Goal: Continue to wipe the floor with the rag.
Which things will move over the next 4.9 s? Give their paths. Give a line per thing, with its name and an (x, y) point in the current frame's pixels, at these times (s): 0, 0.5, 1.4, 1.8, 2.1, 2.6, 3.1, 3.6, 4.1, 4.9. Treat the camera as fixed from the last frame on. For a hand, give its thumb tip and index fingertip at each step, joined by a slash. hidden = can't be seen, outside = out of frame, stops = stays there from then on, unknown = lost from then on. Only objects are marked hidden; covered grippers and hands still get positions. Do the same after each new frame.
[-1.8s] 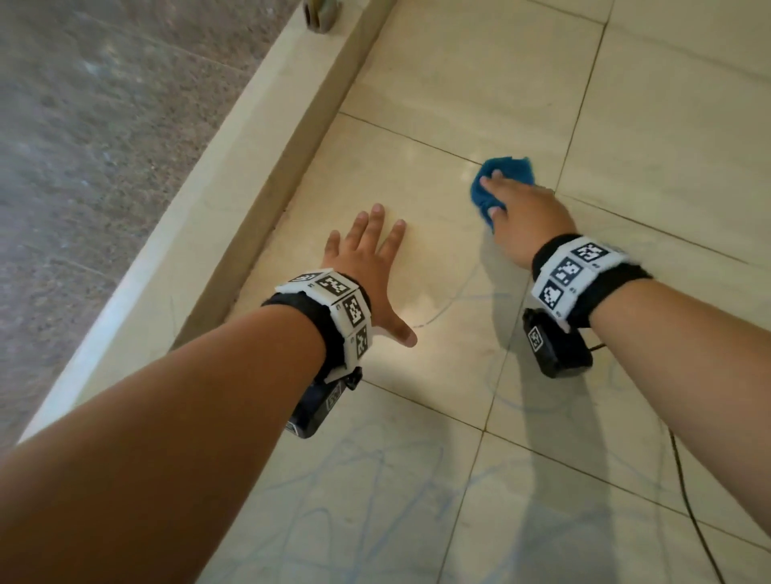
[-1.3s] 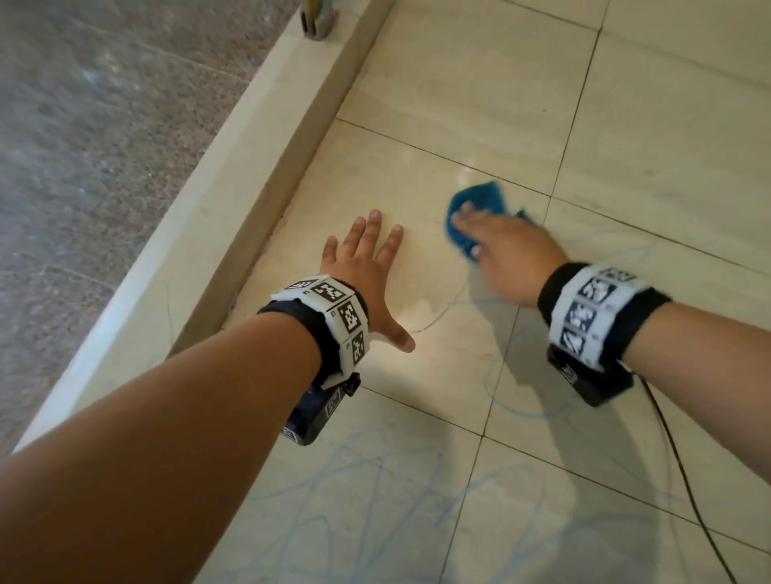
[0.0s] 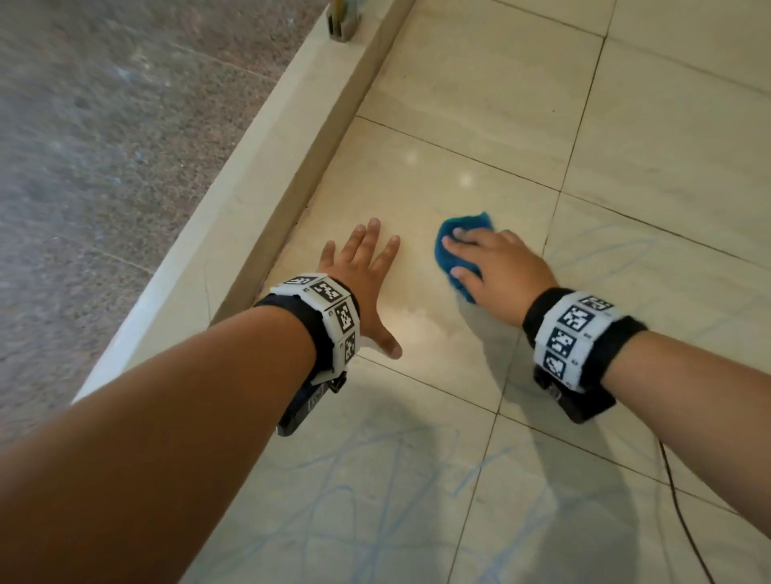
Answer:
blue rag: (464, 250) (461, 258) (443, 301) (429, 305) (481, 250) (391, 274) (386, 251) (409, 227) (387, 271) (354, 264)
left hand: (400, 352)/(394, 232) (395, 354)/(393, 232) (396, 354)/(393, 234) (395, 354)/(392, 234) (396, 354)/(393, 233) (360, 357)/(331, 240) (360, 357)/(332, 239) (359, 358)/(330, 238) (385, 332)/(346, 223) (370, 297)/(387, 244)
right hand: (454, 266)/(442, 235) (446, 282)/(430, 250) (443, 325)/(412, 289) (427, 328)/(399, 292) (467, 272)/(454, 235) (384, 296)/(356, 266) (389, 263)/(360, 239) (405, 248)/(378, 222) (389, 300)/(353, 278) (454, 265)/(452, 215)

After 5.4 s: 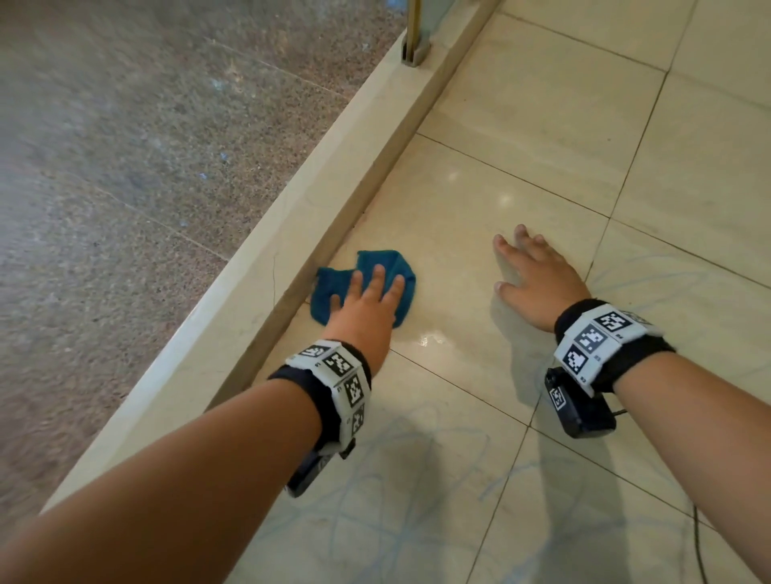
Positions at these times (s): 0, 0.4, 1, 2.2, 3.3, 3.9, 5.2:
blue rag: (364, 288) (404, 288) (474, 279) (461, 204) (552, 270) (570, 292) (590, 279)
left hand: (381, 321)/(400, 269) (417, 324)/(448, 277) (479, 305)/(516, 274) (485, 230)/(504, 196) (530, 276)/(530, 251) (533, 345)/(531, 259) (499, 365)/(515, 262)
right hand: (498, 279)/(499, 231) (497, 279)/(499, 231) (523, 277)/(534, 224) (530, 273)/(534, 225) (560, 267)/(583, 235) (555, 309)/(549, 273) (575, 305)/(574, 291)

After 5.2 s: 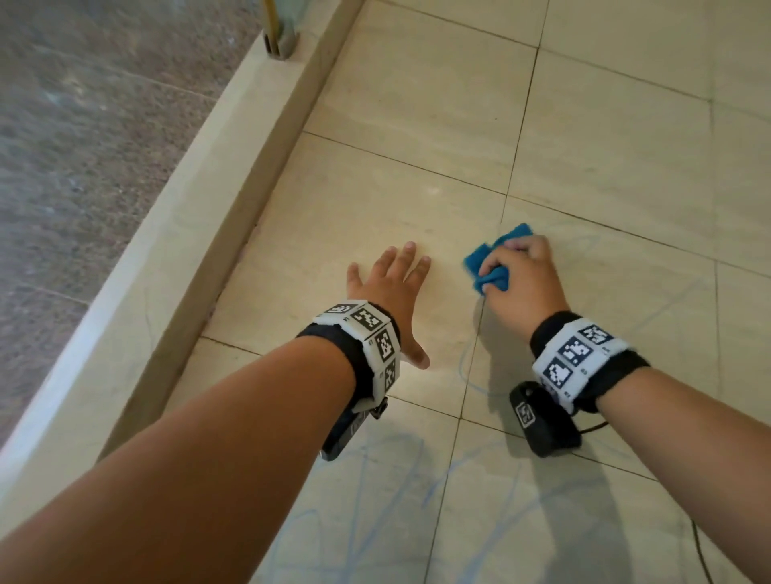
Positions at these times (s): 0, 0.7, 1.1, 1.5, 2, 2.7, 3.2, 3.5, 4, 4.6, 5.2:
blue rag: (495, 259) (461, 291) (475, 268) (494, 271) (453, 367) (475, 372) (521, 369) (527, 362) (541, 286) (521, 246) (517, 262)
left hand: (424, 361)/(424, 253) (424, 362)/(425, 255) (423, 361)/(424, 255) (422, 362)/(423, 255) (434, 390)/(437, 264) (421, 394)/(437, 270) (461, 363)/(462, 247) (473, 365)/(472, 245) stops
right hand: (487, 287)/(483, 273) (482, 307)/(462, 300) (487, 277)/(466, 265) (495, 271)/(485, 255) (450, 373)/(431, 358) (472, 383)/(453, 371) (529, 372)/(502, 362) (536, 359)/(508, 355) (538, 293)/(526, 277) (531, 253)/(511, 241) (524, 273)/(499, 249)

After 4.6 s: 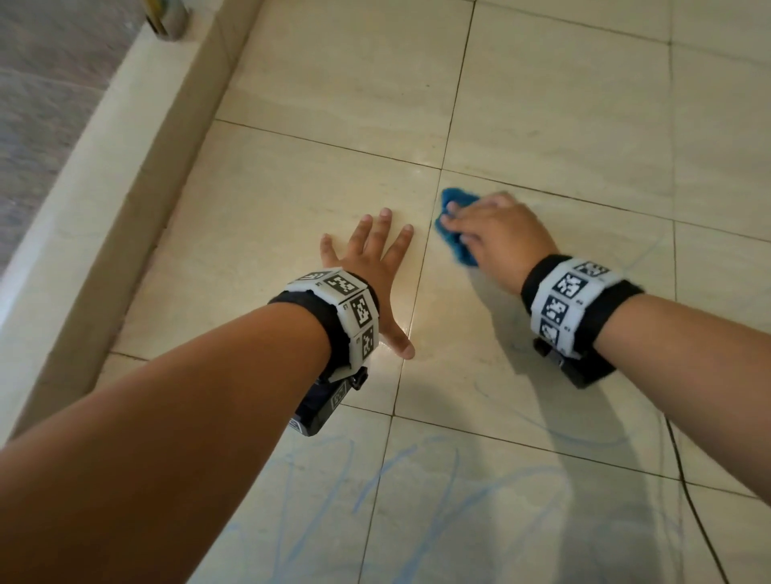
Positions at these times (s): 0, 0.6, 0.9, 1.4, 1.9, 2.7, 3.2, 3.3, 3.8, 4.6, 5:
blue rag: (459, 224) (454, 242) (501, 216) (491, 231) (550, 202) (569, 207) (472, 259) (472, 272) (510, 283) (480, 315) (469, 351)
left hand: (408, 356)/(406, 225) (408, 358)/(406, 224) (407, 357)/(407, 224) (408, 357)/(408, 224) (407, 357)/(407, 224) (408, 357)/(406, 223) (407, 356)/(406, 224) (407, 356)/(405, 222) (419, 376)/(417, 242) (434, 402)/(435, 263) (434, 403)/(436, 263)
right hand: (469, 230)/(450, 219) (461, 253)/(435, 229) (507, 230)/(487, 208) (505, 239)/(481, 217) (556, 214)/(540, 191) (573, 217)/(559, 193) (481, 272)/(465, 243) (476, 287)/(459, 259) (515, 297)/(498, 273) (480, 327)/(462, 302) (467, 355)/(454, 334)

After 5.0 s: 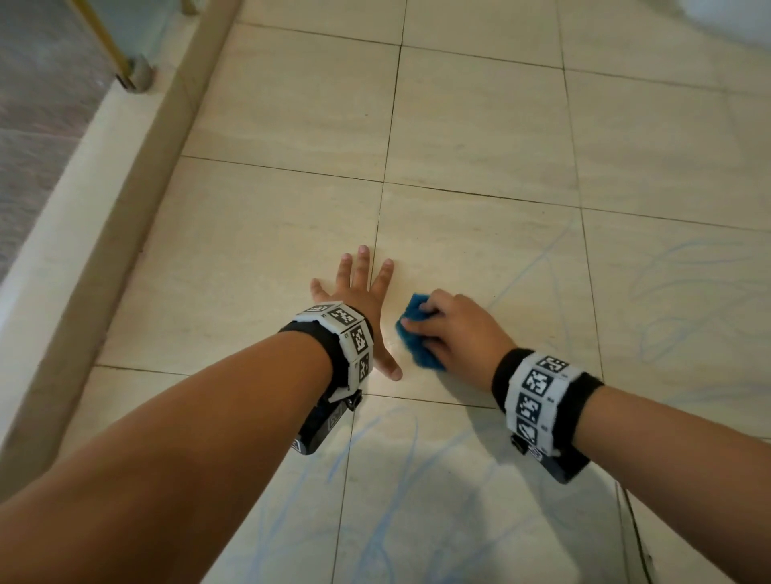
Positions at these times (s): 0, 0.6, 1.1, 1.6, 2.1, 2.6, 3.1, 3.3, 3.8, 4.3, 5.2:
blue rag: (420, 331) (459, 298) (437, 358) (444, 292) (463, 213) (422, 231) (478, 232) (448, 268) (475, 250) (528, 221) (509, 255)
left hand: (394, 379)/(385, 260) (393, 380)/(385, 260) (395, 379)/(386, 260) (416, 346)/(399, 235) (412, 358)/(404, 241) (413, 357)/(404, 241) (412, 356)/(404, 240) (415, 353)/(409, 240) (438, 346)/(432, 239) stops
right hand: (418, 335)/(407, 319) (456, 298)/(448, 283) (437, 360)/(412, 345) (435, 291)/(435, 279) (458, 221)/(452, 198) (432, 236)/(412, 211) (470, 237)/(467, 222) (453, 270)/(434, 252) (491, 253)/(470, 231) (533, 235)/(516, 208) (513, 254)/(501, 241)

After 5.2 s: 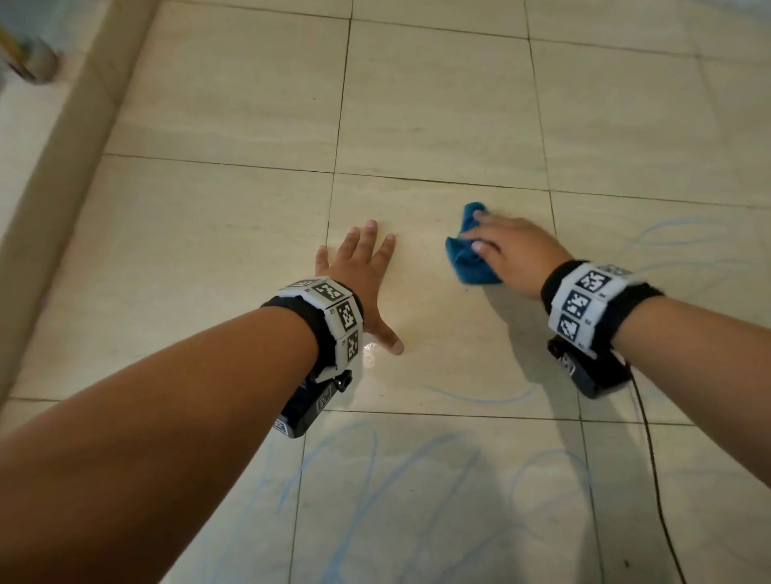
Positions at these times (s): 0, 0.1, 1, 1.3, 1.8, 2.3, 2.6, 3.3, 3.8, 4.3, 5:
blue rag: (473, 247) (499, 244) (441, 303) (498, 259) (414, 335) (421, 332) (421, 382) (426, 375) (474, 352) (487, 361) (522, 351)
left hand: (397, 352)/(389, 233) (398, 352)/(389, 234) (398, 386)/(387, 265) (397, 387)/(386, 265) (396, 397)/(395, 277) (377, 421)/(385, 294) (378, 421)/(385, 293) (378, 421)/(385, 293) (380, 423)/(384, 295) (412, 423)/(415, 294) (412, 422)/(416, 293)
right hand: (476, 245)/(465, 231) (503, 241)/(492, 226) (441, 295)/(429, 283) (495, 259)/(497, 242) (423, 343)/(394, 319) (432, 337)/(409, 313) (431, 387)/(405, 365) (428, 390)/(411, 349) (482, 363)/(457, 338) (494, 374)/(467, 351) (525, 356)/(505, 328)

